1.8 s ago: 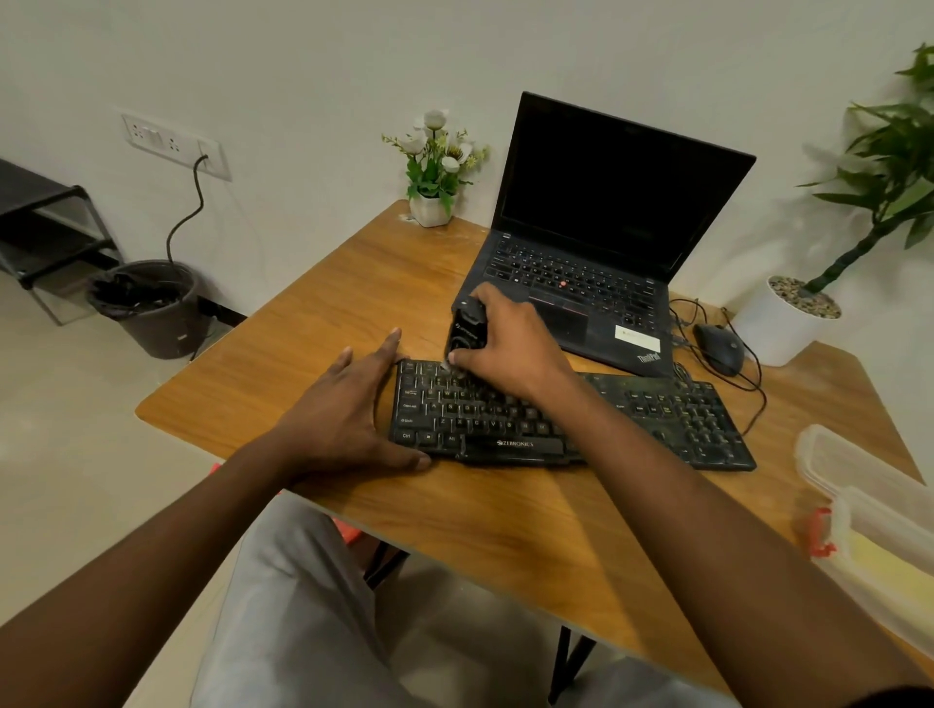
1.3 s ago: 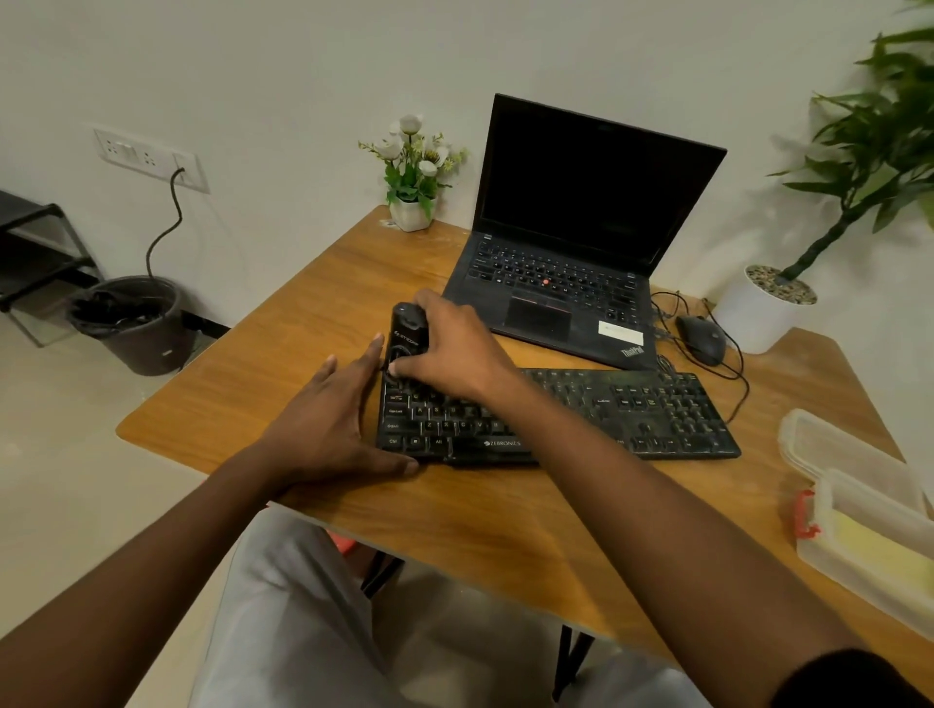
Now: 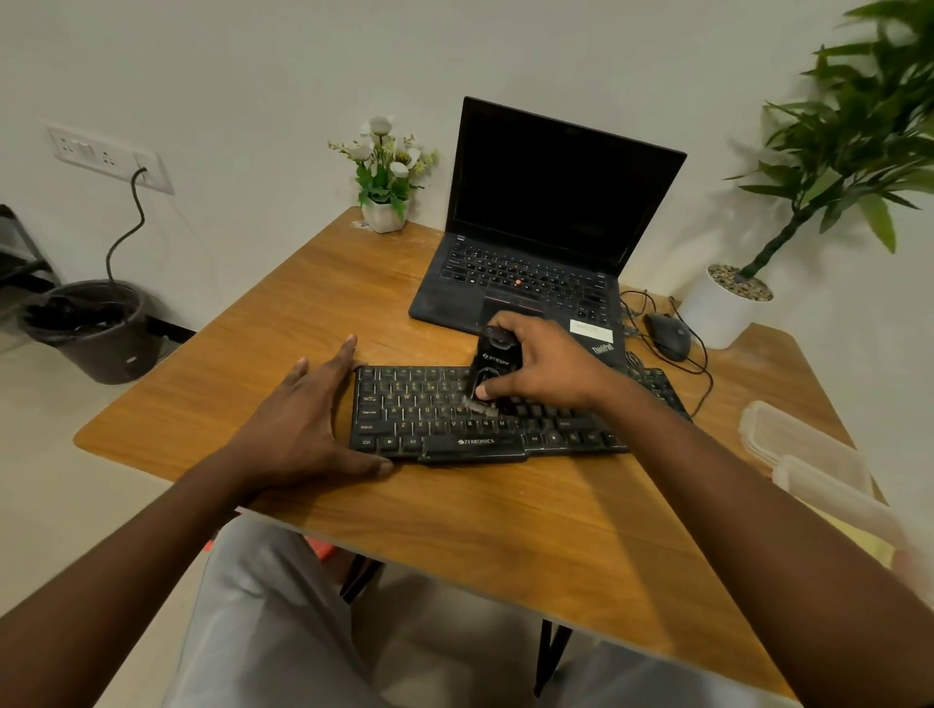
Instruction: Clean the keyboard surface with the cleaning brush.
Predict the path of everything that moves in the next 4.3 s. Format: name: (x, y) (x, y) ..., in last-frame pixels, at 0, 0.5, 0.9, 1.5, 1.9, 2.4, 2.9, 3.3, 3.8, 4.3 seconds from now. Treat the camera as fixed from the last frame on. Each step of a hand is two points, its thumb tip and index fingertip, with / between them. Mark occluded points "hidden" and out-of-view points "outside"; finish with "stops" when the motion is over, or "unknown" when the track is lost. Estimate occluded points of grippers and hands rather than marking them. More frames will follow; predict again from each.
black cleaning brush: (495, 365) (512, 382) (497, 364) (533, 356) (533, 398) (550, 372) (569, 389) (585, 380) (572, 399) (561, 379)
left hand: (389, 467)/(351, 332) (390, 466)/(351, 332) (389, 466)/(351, 333) (390, 466)/(351, 333) (390, 464)/(353, 333) (388, 464)/(353, 334) (482, 467)/(466, 341) (504, 466)/(489, 358) stops
right hand: (483, 393)/(487, 350) (499, 408)/(502, 365) (481, 393)/(494, 350) (515, 382)/(526, 335) (518, 430)/(524, 381) (533, 399)/(547, 350) (549, 417)/(563, 369) (563, 407)/(579, 360) (554, 426)/(566, 381) (544, 405)/(562, 359)

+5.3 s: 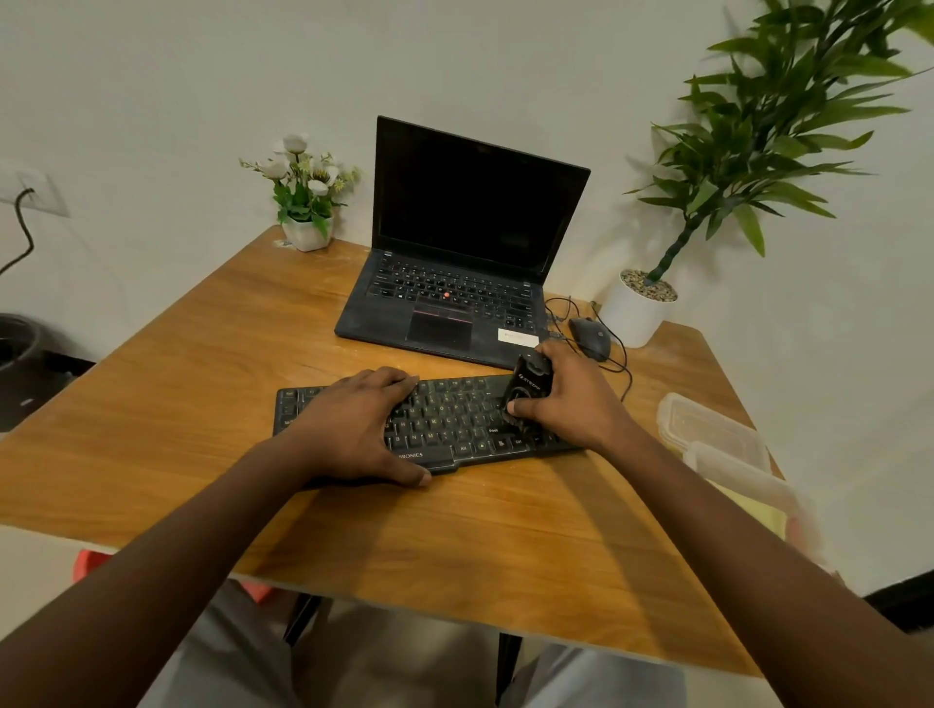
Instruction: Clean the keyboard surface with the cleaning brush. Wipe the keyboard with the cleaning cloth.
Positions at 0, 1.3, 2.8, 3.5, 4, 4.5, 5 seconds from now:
black cleaning brush: (527, 387) (537, 357) (635, 403) (713, 584) (713, 603) stops
left hand: (436, 479)/(419, 367) (435, 477)/(420, 368) (435, 477)/(422, 364) (564, 552)/(572, 461) (612, 586)/(622, 502) (643, 587)/(653, 506) (645, 592)/(653, 513)
right hand: (509, 407)/(526, 361) (518, 378)/(538, 337) (607, 425)/(637, 385) (713, 571)/(734, 565) (709, 597)/(738, 593) (740, 586)/(744, 570) (730, 581)/(758, 586)

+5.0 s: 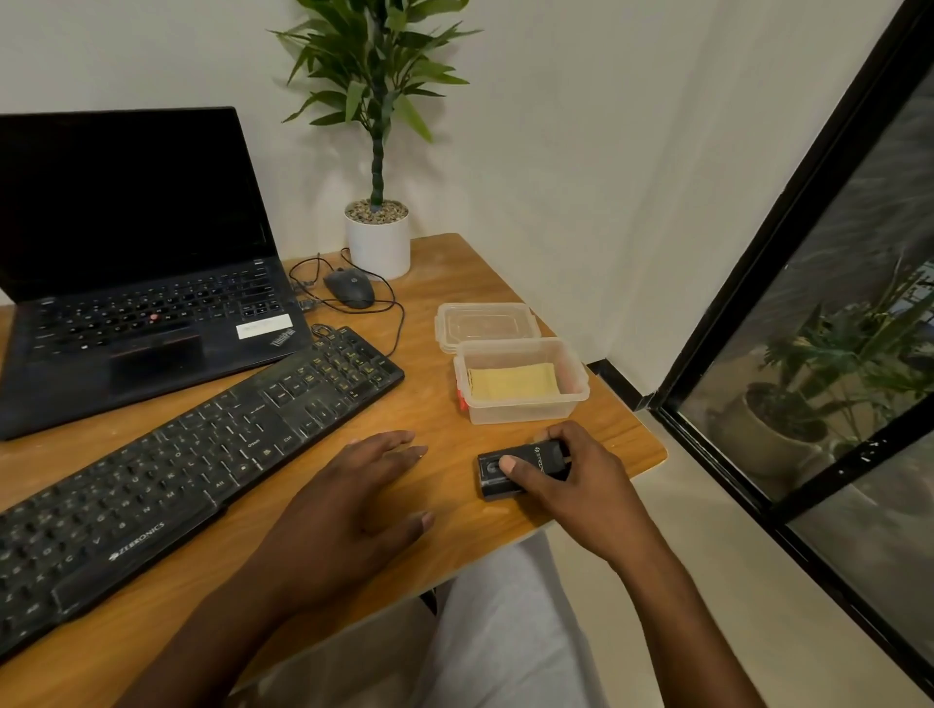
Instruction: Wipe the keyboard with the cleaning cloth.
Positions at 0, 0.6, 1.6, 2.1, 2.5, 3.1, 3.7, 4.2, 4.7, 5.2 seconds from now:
yellow cleaning cloth: (512, 382) (512, 382) (486, 348) (311, 396) (50, 451) outside (38, 526) (4, 540) (165, 433) outside
left hand: (431, 521)/(426, 438) (453, 471)/(450, 397) (450, 449)/(442, 375) (210, 535)/(178, 442) outside outside outside outside outside outside
right hand: (509, 456)/(537, 444) (537, 367)/(534, 373) (495, 362)/(487, 339) (280, 413)/(262, 388) (19, 478)/outside outside (28, 513)/outside (46, 540)/outside (168, 439)/(121, 432) outside

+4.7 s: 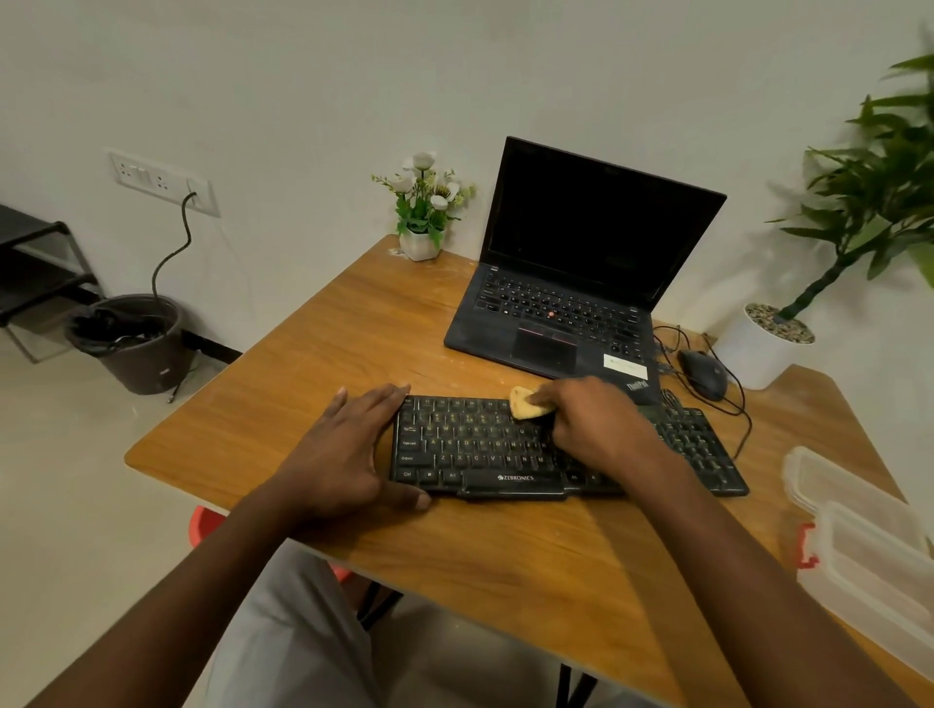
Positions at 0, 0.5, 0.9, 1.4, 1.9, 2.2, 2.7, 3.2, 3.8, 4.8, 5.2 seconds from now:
yellow cleaning cloth: (528, 403) (405, 427) (511, 425) (411, 427) (491, 456) (538, 444) (417, 466) (550, 480) (494, 434) (558, 409) (520, 436)
left hand: (433, 497)/(406, 375) (431, 495)/(409, 376) (431, 497)/(408, 376) (431, 498)/(408, 378) (431, 497)/(408, 376) (432, 498)/(406, 377) (426, 492)/(407, 380) (432, 499)/(408, 377) (502, 498)/(466, 372) (516, 498)/(485, 382) (515, 499)/(484, 383)
right hand: (555, 417)/(528, 391) (430, 457)/(403, 415) (542, 444)/(510, 411) (437, 454)/(415, 408) (528, 469)/(492, 430) (563, 456)/(536, 426) (442, 489)/(413, 451) (577, 499)/(547, 468) (523, 451)/(498, 405) (583, 430)/(563, 388) (553, 458)/(520, 411)

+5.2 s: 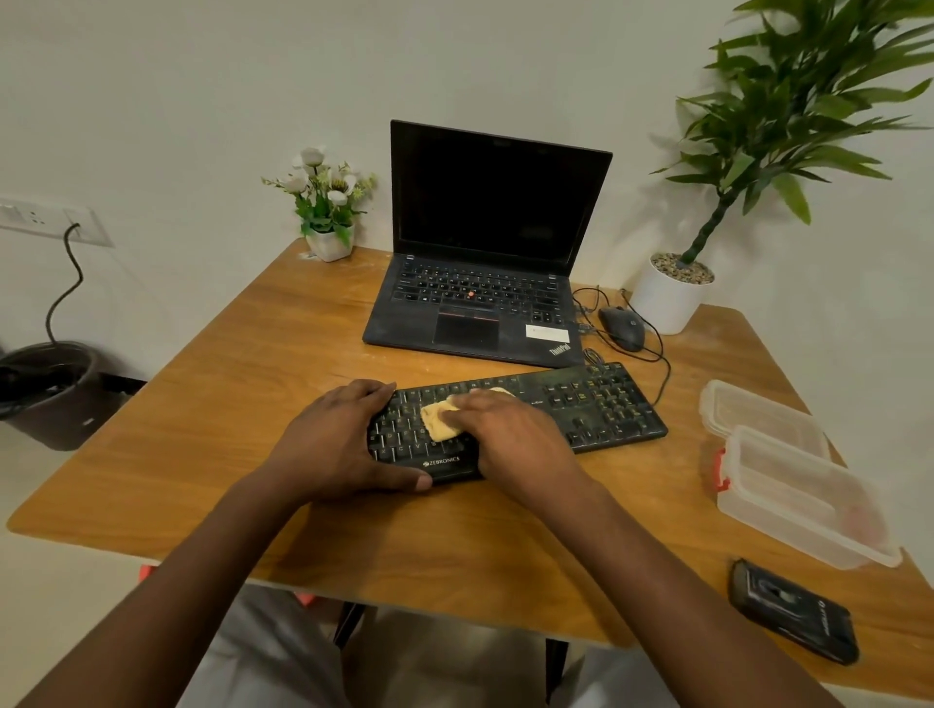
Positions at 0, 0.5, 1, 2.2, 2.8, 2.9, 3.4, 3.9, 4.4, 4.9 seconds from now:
yellow cleaning cloth: (442, 419) (522, 395) (434, 410) (457, 393) (569, 374) (568, 364) (532, 373) (524, 376) (536, 373) (561, 368)
left hand: (437, 482)/(399, 374) (438, 482)/(400, 374) (457, 477)/(424, 379) (459, 477)/(422, 377) (461, 476)/(434, 368) (485, 472)/(455, 369) (529, 460)/(490, 374) stops
right hand: (478, 435)/(439, 395) (548, 407)/(521, 380) (461, 424)/(433, 387) (484, 399)/(456, 379) (606, 388)/(572, 360) (607, 381)/(571, 350) (560, 388)/(548, 373) (547, 392)/(528, 369) (549, 386)/(545, 368) (581, 385)/(564, 363)

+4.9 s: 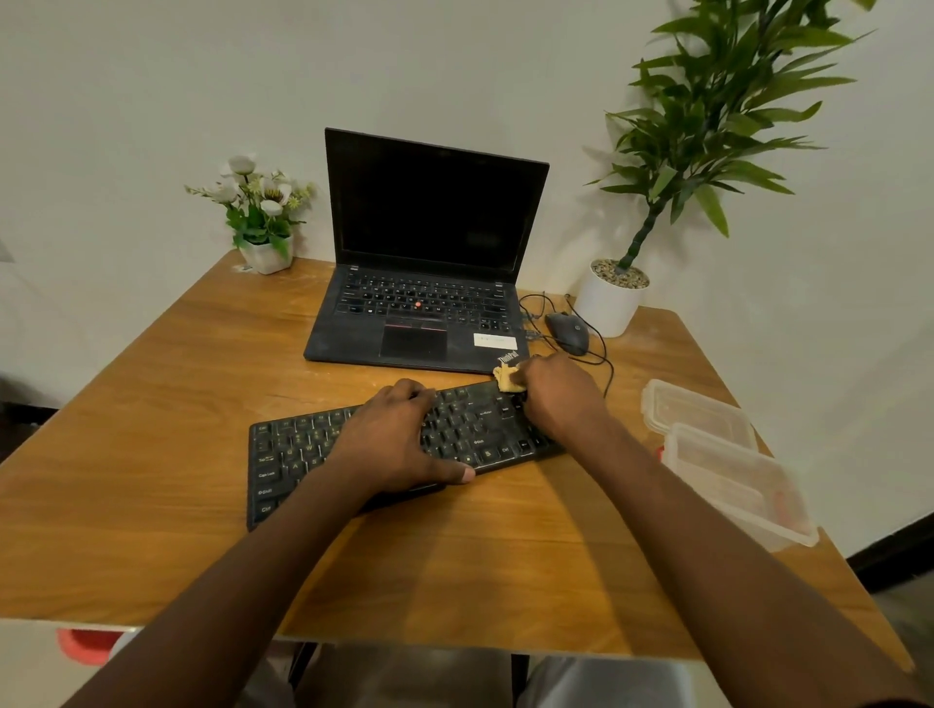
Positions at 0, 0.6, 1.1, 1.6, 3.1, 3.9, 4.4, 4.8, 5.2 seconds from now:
yellow cleaning cloth: (509, 377) (509, 427) (512, 427) (513, 429) (530, 415) (527, 412) (547, 430) (563, 384) (556, 421)
right hand: (529, 393)/(512, 371) (531, 443)/(506, 414) (531, 441)/(508, 418) (533, 440)/(508, 419) (549, 433)/(530, 410) (549, 432)/(528, 402) (567, 461)/(549, 423) (585, 410)/(570, 387) (574, 444)/(558, 420)

